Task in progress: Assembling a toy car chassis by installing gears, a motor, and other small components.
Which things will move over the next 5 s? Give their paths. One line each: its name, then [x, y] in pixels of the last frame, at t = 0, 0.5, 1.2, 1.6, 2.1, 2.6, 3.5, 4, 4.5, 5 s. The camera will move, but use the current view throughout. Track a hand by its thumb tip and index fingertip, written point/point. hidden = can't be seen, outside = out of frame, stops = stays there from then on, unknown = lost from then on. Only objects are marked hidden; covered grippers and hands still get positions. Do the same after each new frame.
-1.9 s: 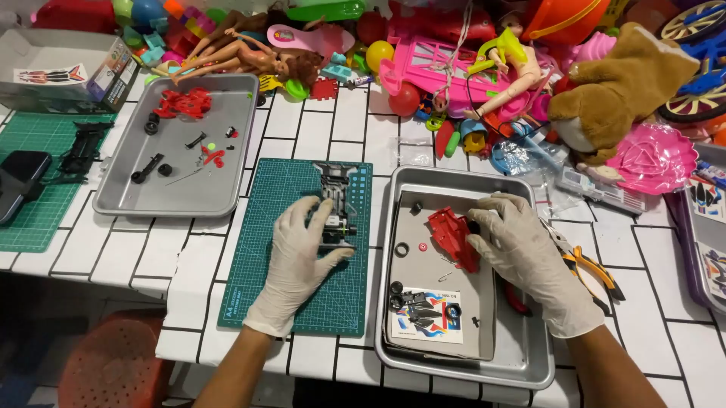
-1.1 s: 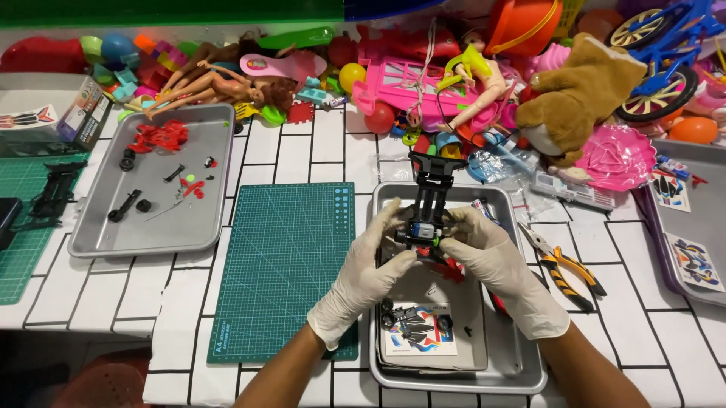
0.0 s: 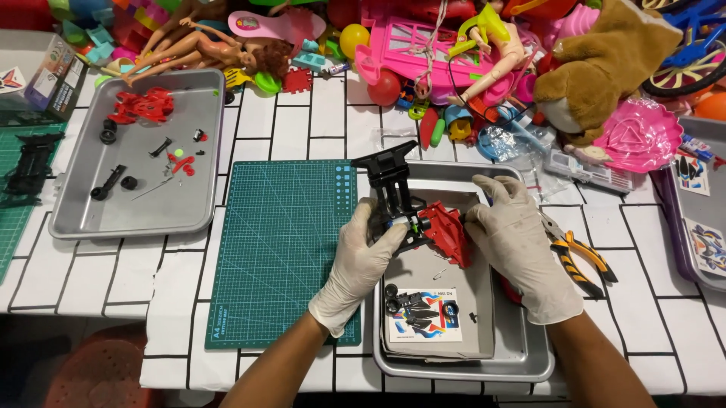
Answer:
black toy car chassis with motor: [394, 197] [387, 197] [367, 195] [359, 196] [358, 201] [357, 201] [373, 209] [378, 213] [349, 188] [370, 224]
small black wheel hub: hidden [446, 216] [406, 214] [400, 210] [401, 213] [396, 211] [409, 205] [412, 206] [379, 186] [397, 208]
left hand: [407, 227]/[394, 203] [394, 220]/[385, 206] [383, 218]/[371, 206] [380, 220]/[365, 213] [383, 223]/[369, 220] [383, 224]/[370, 222] [398, 226]/[377, 202] [411, 232]/[385, 207] [381, 212]/[359, 191] [397, 217]/[388, 204]
right hand: [471, 225]/[474, 218] [445, 222]/[446, 223] [406, 221]/[406, 201] [398, 219]/[398, 203] [404, 221]/[406, 207] [403, 222]/[400, 205] [411, 212]/[410, 200] [418, 209]/[413, 201] [413, 210]/[414, 176] [411, 213]/[407, 194]

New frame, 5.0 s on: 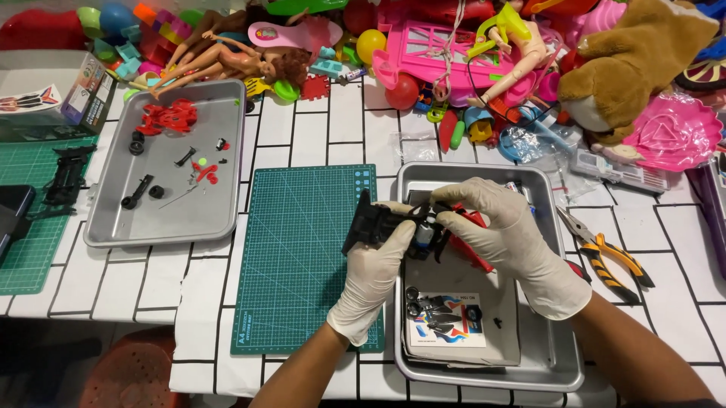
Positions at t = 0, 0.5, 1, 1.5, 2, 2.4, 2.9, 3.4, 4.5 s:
black toy car chassis with motor: [394, 228] [352, 199] [369, 196] [446, 210] [456, 209] [448, 201] [441, 192] [453, 206] [397, 200]
small black wheel hub: [421, 211] [374, 166] [376, 158] [474, 181] [485, 171] hidden hidden hidden hidden
black rubber tire: [415, 253] [416, 253] [470, 179] [490, 169] [501, 158] [504, 158] [486, 165] [494, 150] [465, 186]
left hand: [421, 220]/[412, 207] [362, 202]/[345, 178] [393, 222]/[346, 174] [418, 250]/[425, 201] [451, 264]/[425, 206] [454, 276]/[425, 201] [449, 264]/[438, 198] [401, 221]/[402, 203] [410, 244]/[384, 184]
right hand: [436, 216]/[431, 196] [419, 260]/[416, 245] [469, 191]/[465, 167] [496, 175]/[494, 168] [505, 164]/[503, 157] [503, 165]/[504, 161] [482, 176]/[480, 164] [493, 161]/[500, 147] [473, 193]/[464, 181]

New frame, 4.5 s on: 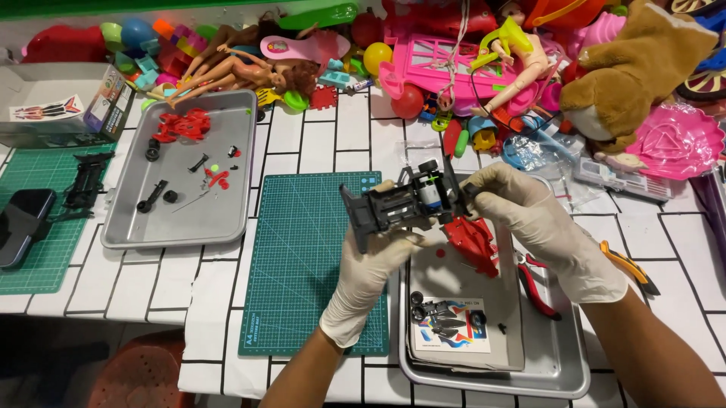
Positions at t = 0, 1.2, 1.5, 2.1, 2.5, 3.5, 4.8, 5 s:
black toy car chassis with motor: [403, 204] [422, 251] [418, 248] [418, 246] [416, 248] [414, 256] [438, 243] [443, 240]
black rubber tire: [468, 190] [447, 212] [445, 212] [446, 212] [443, 214] [437, 224] [448, 207] [450, 206]
left hand: [415, 246]/[390, 189] [399, 217]/[411, 208] [398, 216]/[405, 208] [401, 221]/[406, 213] [406, 221]/[408, 213] [398, 218]/[404, 217] [428, 245]/[433, 210] [436, 251]/[434, 211]
right hand: [477, 198]/[468, 187] [451, 224]/[445, 203] [449, 226]/[444, 207] [444, 224]/[442, 204] [440, 225]/[437, 204] [438, 232]/[435, 213] [450, 215]/[449, 200] [456, 211]/[451, 199]

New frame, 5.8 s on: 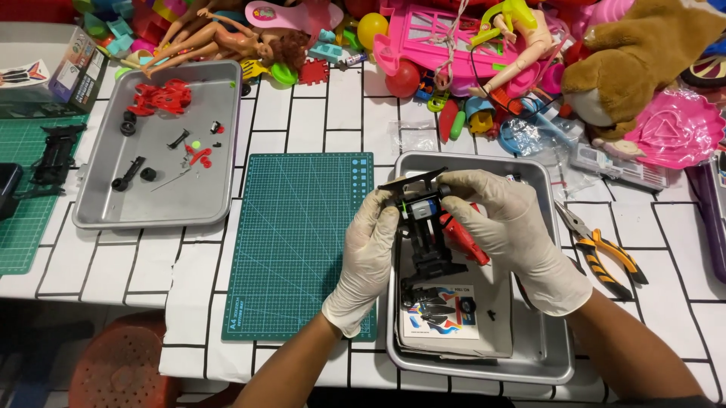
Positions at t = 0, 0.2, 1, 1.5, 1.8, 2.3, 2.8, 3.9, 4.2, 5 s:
black toy car chassis with motor: [423, 227] [428, 220] [427, 214] [423, 212] [421, 212] [425, 214] [379, 187] [370, 190] [374, 191] [386, 195]
black rubber tire: [444, 192] [451, 184] [452, 185] [449, 183] [449, 183] [454, 187] [397, 155] [382, 154] [389, 156] [405, 164]
left hand: [393, 207]/[404, 189] [414, 218]/[401, 181] [424, 224]/[422, 203] [421, 221]/[421, 202] [421, 220]/[422, 199] [423, 221]/[424, 198] [377, 194]/[374, 178] [370, 192]/[367, 175] [385, 197]/[375, 175] [391, 204]/[385, 186]
right hand: [444, 195]/[440, 175] [446, 193]/[445, 172] [438, 215]/[442, 178] [466, 168]/[445, 170] [448, 188]/[443, 173] [465, 169]/[446, 177] [445, 205]/[433, 194] [462, 222]/[461, 208] [464, 228]/[463, 206] [443, 239]/[439, 229]

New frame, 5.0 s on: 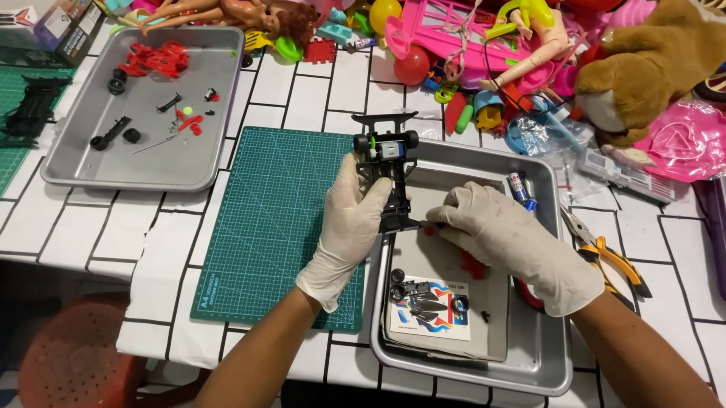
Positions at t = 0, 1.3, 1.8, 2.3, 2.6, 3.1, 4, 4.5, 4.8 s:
black toy car chassis with motor: [387, 172] [382, 168] [372, 164] [376, 166] [382, 168] [390, 169] [443, 187] [451, 256] [404, 191]
black rubber tire: [411, 139] [406, 134] [395, 130] [401, 134] [407, 136] [414, 136] hidden hidden hidden
flat black plastic piece with metal contact: hidden hidden [425, 273] [434, 256] [443, 231] [434, 251] stops
left hand: [391, 182]/[387, 162] [380, 170]/[379, 153] [374, 168]/[368, 152] [376, 175]/[373, 150] [377, 175]/[374, 146] [373, 166]/[381, 153] [378, 192]/[403, 179] [440, 253]/[458, 228] [398, 187]/[404, 162]
right hand: [442, 231]/[438, 219] [418, 283]/[415, 270] [440, 268]/[424, 265] [457, 253]/[432, 253] [462, 230]/[478, 252] [443, 228]/[442, 220] [495, 177]/[495, 172] [462, 211]/[460, 211] [483, 180]/[477, 169]

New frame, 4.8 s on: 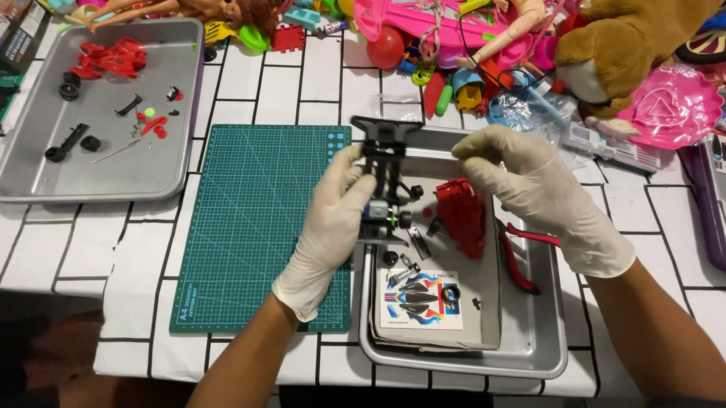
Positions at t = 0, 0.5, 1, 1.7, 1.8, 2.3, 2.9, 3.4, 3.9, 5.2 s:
black toy car chassis with motor: [382, 181] [367, 173] [375, 175] [409, 199] [413, 202] [417, 201] [414, 202] [412, 207] [413, 211] [414, 214]
left hand: [375, 178]/[381, 151] [362, 173]/[349, 140] [363, 179]/[357, 140] [430, 212]/[421, 183] [434, 208]/[429, 186] [427, 194]/[416, 192] [403, 199]/[410, 158] [409, 190]/[413, 156] [419, 195]/[421, 174] [399, 195]/[406, 172]
right hand: [464, 164]/[457, 152] [436, 221]/[431, 212] [417, 245]/[411, 233] [429, 204]/[429, 197] [430, 202]/[428, 197] [432, 211]/[427, 186] [440, 184]/[435, 152] [437, 180]/[430, 159] [430, 199]/[421, 173] [442, 183]/[438, 166]

